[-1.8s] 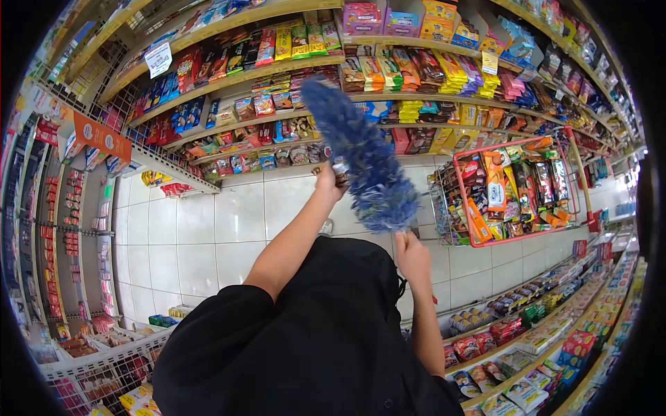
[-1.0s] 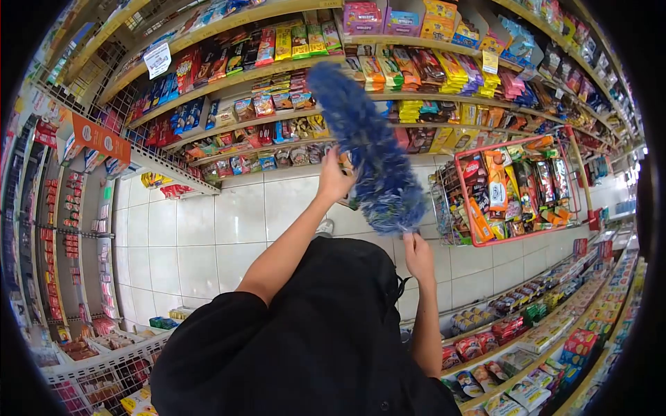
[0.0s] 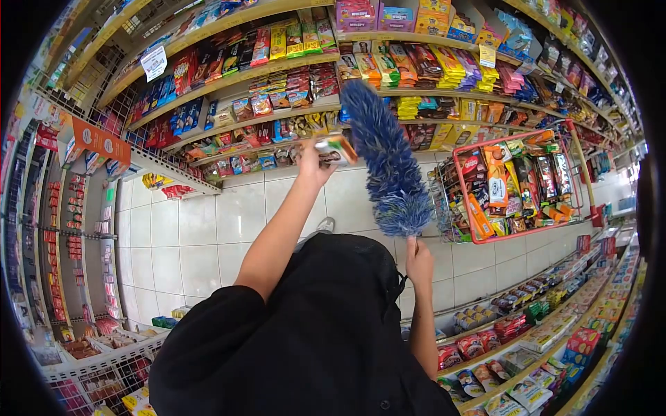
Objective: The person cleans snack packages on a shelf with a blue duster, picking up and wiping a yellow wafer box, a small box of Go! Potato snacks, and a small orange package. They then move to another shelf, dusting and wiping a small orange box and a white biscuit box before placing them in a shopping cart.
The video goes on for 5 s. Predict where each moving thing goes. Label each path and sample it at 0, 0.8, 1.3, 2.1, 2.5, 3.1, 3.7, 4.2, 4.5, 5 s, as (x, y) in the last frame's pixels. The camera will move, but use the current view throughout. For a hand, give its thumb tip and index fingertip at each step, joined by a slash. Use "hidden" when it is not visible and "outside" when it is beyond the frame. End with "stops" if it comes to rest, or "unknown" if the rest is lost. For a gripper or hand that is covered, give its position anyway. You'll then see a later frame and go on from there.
blue feather duster: (385, 161) (370, 145) (373, 155) (394, 166) (365, 162) (446, 173) (478, 165) (471, 141) stops
Go! Potato snack pack: (331, 150) (328, 169) (333, 147) (311, 169) (321, 178) (334, 189) (349, 142) (361, 98) (369, 79) (359, 83)
left hand: (314, 138)/(323, 141) (322, 157)/(328, 163) (312, 143)/(328, 143) (287, 147)/(309, 149) (337, 146)/(360, 149) (318, 171)/(328, 169) (335, 127)/(341, 127) (349, 79)/(356, 86) (353, 71)/(360, 76) (349, 86)/(355, 92)
right hand: (410, 238)/(411, 248) (401, 231)/(403, 240) (402, 240)/(403, 250) (414, 246)/(415, 260) (405, 241)/(410, 250) (453, 251)/(455, 259) (486, 220)/(494, 224) (459, 132)/(460, 134) (385, 87)/(386, 92) (384, 68)/(381, 75)

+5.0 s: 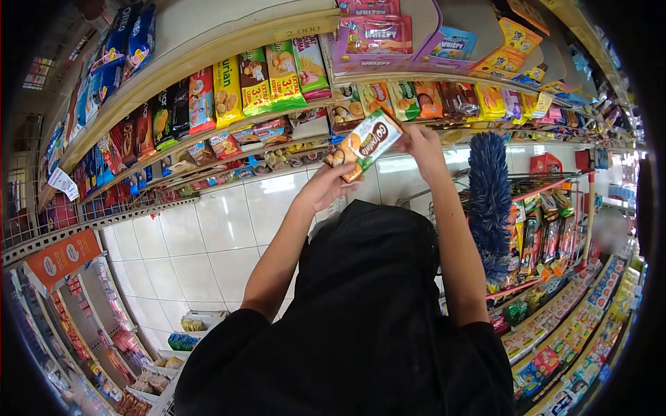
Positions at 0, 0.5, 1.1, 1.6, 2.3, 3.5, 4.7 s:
blue feather duster: (490, 208) (490, 208) (490, 208) (490, 208) (490, 208) (490, 208) (476, 223)
Go! Potato snack pack: (364, 145) (359, 122) (347, 103) stops
orange Gery biscuit pack: (505, 226) (505, 226) (505, 226) (505, 226) (505, 226) (499, 298) (369, 259)
left hand: (350, 163)/(358, 162) (351, 141)/(351, 142) (343, 119)/(326, 110) (336, 219)/(341, 222) (471, 195)/(463, 194) (536, 268)/(523, 263) (364, 277)/(393, 263)
right hand: (405, 125)/(399, 129) (367, 134)/(368, 139) (355, 114)/(365, 108) (430, 239)/(429, 241) (531, 281)/(536, 282) (531, 303)/(536, 285) (471, 309)/(472, 307)

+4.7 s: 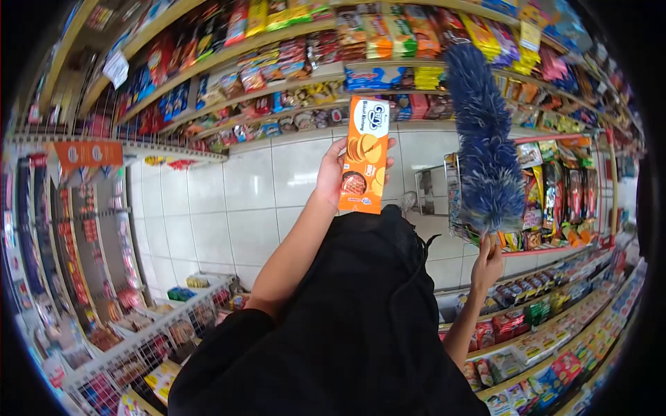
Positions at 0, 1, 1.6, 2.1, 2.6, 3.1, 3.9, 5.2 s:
blue feather duster: (484, 146) (208, 191) (285, 131) (258, 165) (270, 111) (251, 155) (215, 237) (205, 209)
orange Gery biscuit pack: (365, 155) (245, 246) (274, 209) (291, 232) (262, 217) (247, 207) (231, 256) (213, 234)
left hand: (348, 136)/(382, 132) (231, 246)/(233, 231) (267, 217)/(264, 198) (251, 205)/(271, 204) (231, 224)/(256, 208) (225, 210)/(235, 204) (208, 237)/(217, 216) (208, 214)/(215, 202)
right hand: (486, 240)/(488, 244) (264, 211)/(292, 209) (357, 211)/(371, 221) (333, 232)/(348, 236) (327, 195)/(345, 203) (309, 215)/(330, 222) (273, 259)/(300, 256) (295, 250)/(318, 247)

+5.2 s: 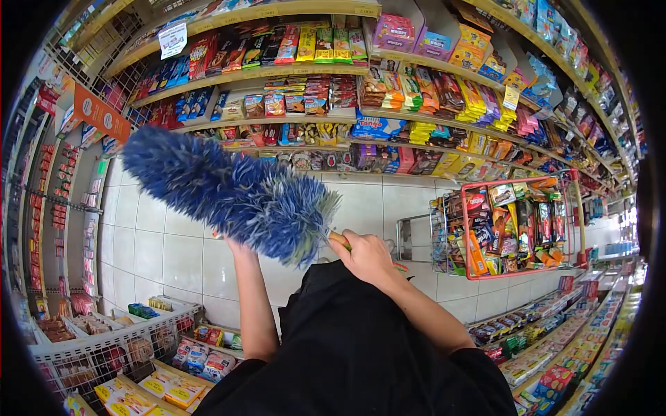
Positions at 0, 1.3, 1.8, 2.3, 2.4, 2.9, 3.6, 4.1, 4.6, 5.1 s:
blue feather duster: (234, 196) (306, 179) (450, 191) (524, 209) (517, 208) (519, 201) (521, 200) (521, 200) (521, 200) (517, 210)
orange Gery biscuit pack: (219, 234) (284, 227) (303, 225) (375, 182) (396, 172) (436, 151) (431, 99) (431, 96) stops
left hand: (224, 208)/(236, 198) (249, 215)/(275, 202) (294, 209)/(304, 209) (379, 165)/(383, 173) (405, 160)/(401, 165) (444, 142)/(437, 142) (433, 100)/(424, 98) (428, 89)/(425, 91) (404, 132)/(400, 138) (455, 175)/(445, 182)
right hand: (331, 242)/(347, 244) (368, 231)/(381, 238) (464, 255)/(460, 269) (503, 251)/(498, 260) (494, 250)/(495, 257) (508, 231)/(517, 234) (442, 107)/(438, 114) (439, 106)/(434, 105) (510, 219)/(515, 225) (510, 253)/(512, 259)

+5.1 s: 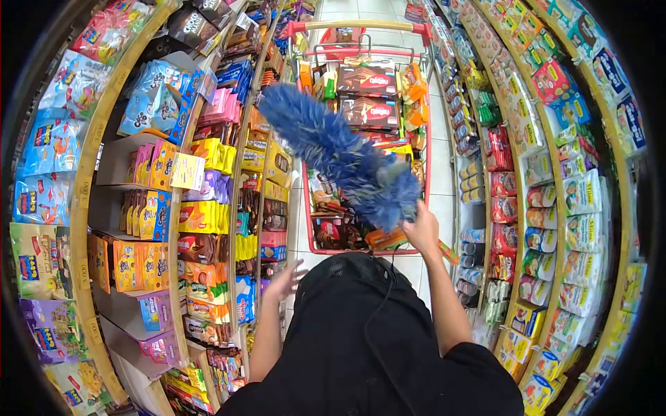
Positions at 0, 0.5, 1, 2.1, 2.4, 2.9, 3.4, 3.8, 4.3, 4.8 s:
blue feather duster: (343, 158) (469, 220) (439, 333) (429, 177) (429, 195) (435, 288) (346, 313) (294, 399) (305, 398) (316, 387)
small orange and yellow snack pack: (414, 83) (414, 83) (415, 80) (323, 318) (299, 335) (318, 380) (305, 405) (320, 415) (339, 412) (358, 403)
left hand: (297, 263)/(304, 265) (398, 163)/(393, 153) (425, 95)/(414, 83) (300, 298)/(330, 283) (278, 317)/(302, 310) (295, 390)/(309, 374) outside/(296, 408) outside outside/(336, 411) (354, 410)/(345, 401)
right hand: (405, 218)/(413, 209) (453, 286)/(455, 288) (419, 347)/(413, 355) (432, 224)/(427, 239) (427, 240)/(423, 252) (444, 324)/(449, 321) (404, 340)/(413, 325) (358, 402)/(361, 385) (369, 405)/(375, 388) (389, 379)/(396, 362)

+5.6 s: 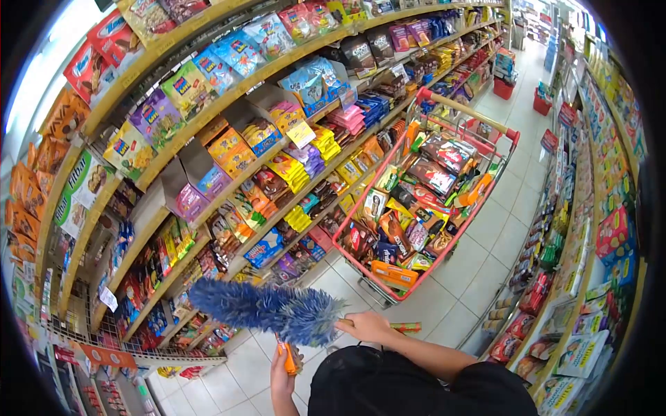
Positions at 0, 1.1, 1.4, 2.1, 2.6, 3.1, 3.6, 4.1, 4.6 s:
blue feather duster: (268, 310) (267, 315) (264, 319) (265, 314) (255, 333) (278, 290) (271, 297) (278, 280) (261, 274)
small orange and yellow snack pack: (290, 358) (284, 355) (281, 359) (285, 354) (272, 359) (287, 344) (292, 340) (283, 334) (289, 329)
left hand: (283, 349)/(287, 341) (269, 358)/(283, 349) (264, 354)/(277, 347) (266, 346)/(280, 336) (260, 340)/(272, 325) (279, 345)/(287, 337) (290, 342)/(286, 330) (272, 341)/(282, 329) (274, 335)/(284, 323)
right hand: (337, 326)/(351, 329) (335, 325)/(347, 328) (339, 326)/(350, 327) (337, 328)/(345, 328) (329, 333)/(336, 333) (339, 314)/(345, 320) (347, 314)/(353, 319) (349, 309)/(358, 313) (341, 300)/(352, 303)

